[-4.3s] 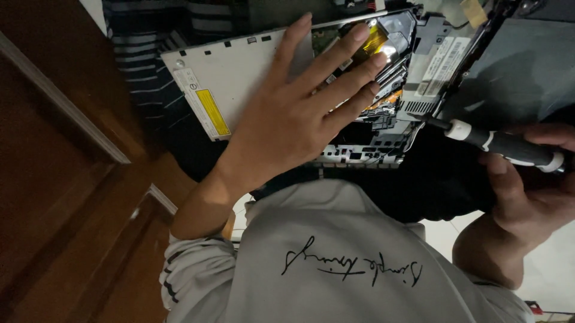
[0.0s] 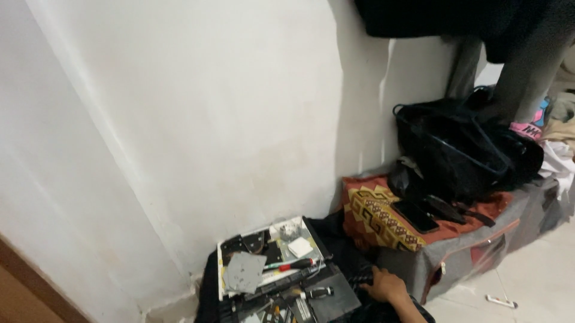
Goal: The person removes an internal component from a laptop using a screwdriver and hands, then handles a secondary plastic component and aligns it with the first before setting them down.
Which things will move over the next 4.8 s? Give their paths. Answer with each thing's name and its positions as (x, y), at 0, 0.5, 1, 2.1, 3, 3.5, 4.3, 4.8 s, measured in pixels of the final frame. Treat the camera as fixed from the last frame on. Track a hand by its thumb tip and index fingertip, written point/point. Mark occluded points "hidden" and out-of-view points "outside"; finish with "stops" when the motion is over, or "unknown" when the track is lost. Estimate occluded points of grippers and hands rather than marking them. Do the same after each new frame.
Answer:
silver optical drive with yellow label: (265, 317) (265, 317) (265, 317) outside (242, 287) (251, 298) (245, 309) outside
right hand: (361, 284)/(372, 272) (365, 305)/(382, 294) outside/(384, 312) outside outside outside outside outside

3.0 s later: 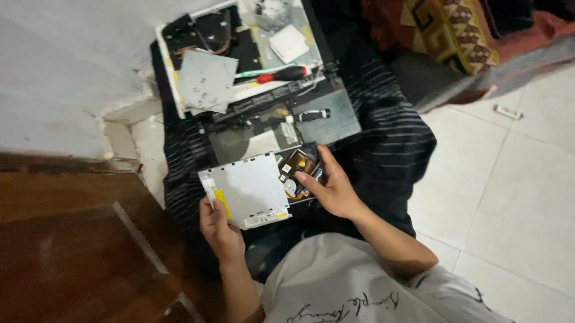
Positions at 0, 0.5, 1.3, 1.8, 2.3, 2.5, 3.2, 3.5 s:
silver optical drive with yellow label: (262, 185) (276, 171) (271, 211) (248, 229) (266, 217) (273, 218) (241, 223) (222, 238)
left hand: (212, 200)/(219, 196) (242, 199)/(235, 194) (233, 202)/(231, 197) (241, 226)/(238, 209) (260, 221)/(258, 210) (279, 221)/(274, 211) (261, 221)/(244, 203) (275, 272)/(233, 205)
right hand: (300, 174)/(303, 150) (301, 171)/(310, 156) (327, 171)/(333, 166) (335, 180)/(344, 178) (334, 185)/(338, 187) (323, 198)/(323, 187) (312, 229)/(304, 209) (279, 280)/(270, 233)

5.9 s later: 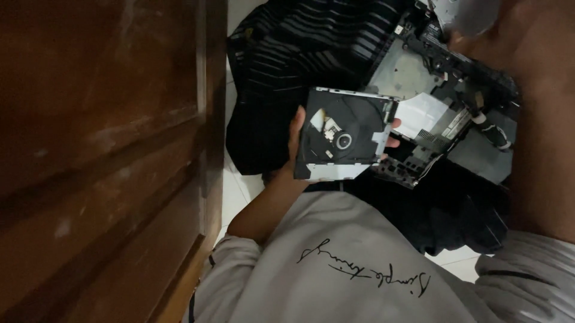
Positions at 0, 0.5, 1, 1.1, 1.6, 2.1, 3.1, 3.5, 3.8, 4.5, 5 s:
silver optical drive with yellow label: (346, 133) (355, 136) (345, 128) (348, 128) (370, 138) (370, 143) (295, 130) (309, 135) (340, 158) (362, 160) (364, 158)
silver cover plate with holes: hidden hidden (481, 14) (483, 20) (368, 153) (368, 157) (290, 140) (303, 143) (332, 165) (354, 169) (355, 164)
left hand: (259, 130)/(297, 110) (263, 127)/(299, 114) (315, 108)/(361, 98) (315, 105)/(360, 96) (337, 116)/(375, 115) (339, 113)/(382, 117) (245, 121)/(326, 99) (265, 124)/(343, 109) (289, 140)/(350, 121) (308, 141)/(353, 126) (321, 131)/(361, 126)

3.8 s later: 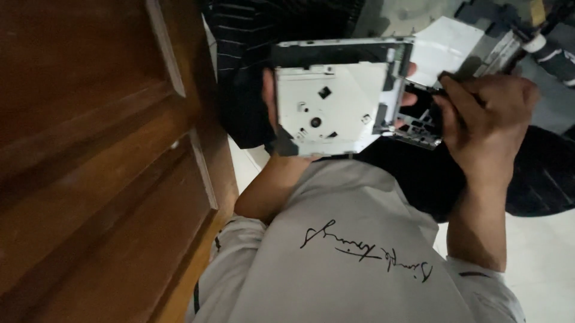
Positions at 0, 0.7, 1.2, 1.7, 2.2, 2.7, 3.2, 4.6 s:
silver optical drive with yellow label: (340, 95) (373, 94) (375, 90) (413, 113) (427, 115) (413, 120) (423, 121) (432, 123)
silver cover plate with holes: (331, 106) (362, 107) (363, 101) (400, 118) (419, 124) (408, 127) (410, 130) (417, 132)
left hand: (265, 78)/(353, 39) (295, 77)/(359, 46) (312, 60)/(369, 44) (362, 67)/(409, 83) (402, 123)/(406, 115) (388, 128)/(390, 116) (396, 127)/(389, 128) (400, 132)/(400, 131)
right hand: (437, 95)/(443, 80) (440, 96)/(444, 87) (469, 109)/(475, 122) (445, 151)/(460, 155) (438, 143)/(445, 149) (429, 145)/(433, 144) (426, 154)/(440, 154) (436, 150)/(442, 153)

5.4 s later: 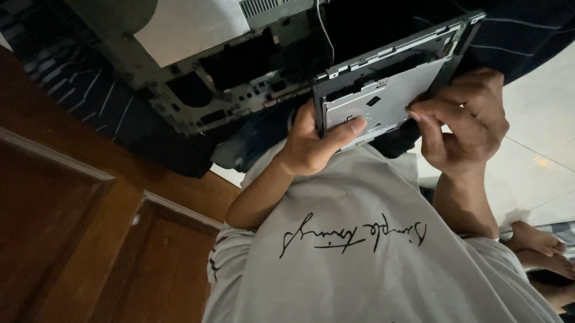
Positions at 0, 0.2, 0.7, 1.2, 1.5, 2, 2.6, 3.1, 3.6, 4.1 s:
silver optical drive with yellow label: (390, 88) (389, 88) (393, 90) (397, 94) (401, 94) (403, 93) (384, 82) (382, 81) (351, 59) (333, 76)
silver cover plate with holes: (381, 105) (381, 105) (384, 107) (388, 111) (392, 111) (394, 108) (379, 97) (369, 104) (346, 72) (324, 101)
left hand: (362, 124)/(366, 118) (363, 126)/(363, 122) (364, 126)/(369, 113) (365, 130)/(371, 107) (367, 130)/(374, 111) (371, 125)/(381, 105) (355, 114)/(357, 103) (354, 112)/(357, 81) (309, 89)/(310, 64) (286, 93)/(299, 73)
right hand: (421, 113)/(415, 107) (420, 110)/(416, 105) (410, 112)/(463, 83) (423, 128)/(488, 61) (425, 124)/(491, 62) (425, 111)/(488, 53) (430, 113)/(511, 37) (362, 148)/(374, 88) (374, 135)/(398, 33) (330, 144)/(317, 85)

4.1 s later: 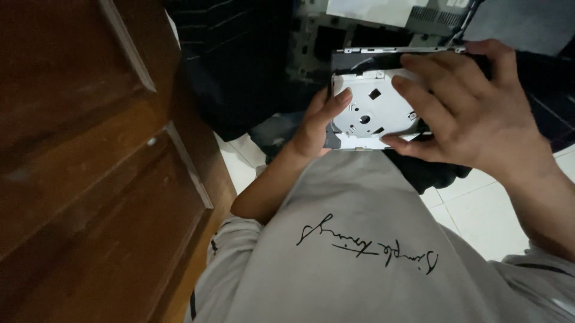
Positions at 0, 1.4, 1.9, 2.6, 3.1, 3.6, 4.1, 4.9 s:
silver optical drive with yellow label: (388, 97) outside outside outside outside outside outside outside
silver cover plate with holes: (382, 106) (478, 86) (503, 94) (510, 103) (491, 93) (486, 94) (486, 94) (472, 102)
left hand: (347, 93)/(360, 86) outside (403, 53)/(463, 18) (403, 73)/(432, 7) outside outside outside outside
right hand: (378, 137)/(401, 80) (459, 136)/(543, 52) (494, 140)/(505, 89) (479, 154)/(523, 146) (462, 132)/(549, 82) (452, 134)/(536, 86) (451, 134)/(536, 88) (448, 138)/(532, 87)

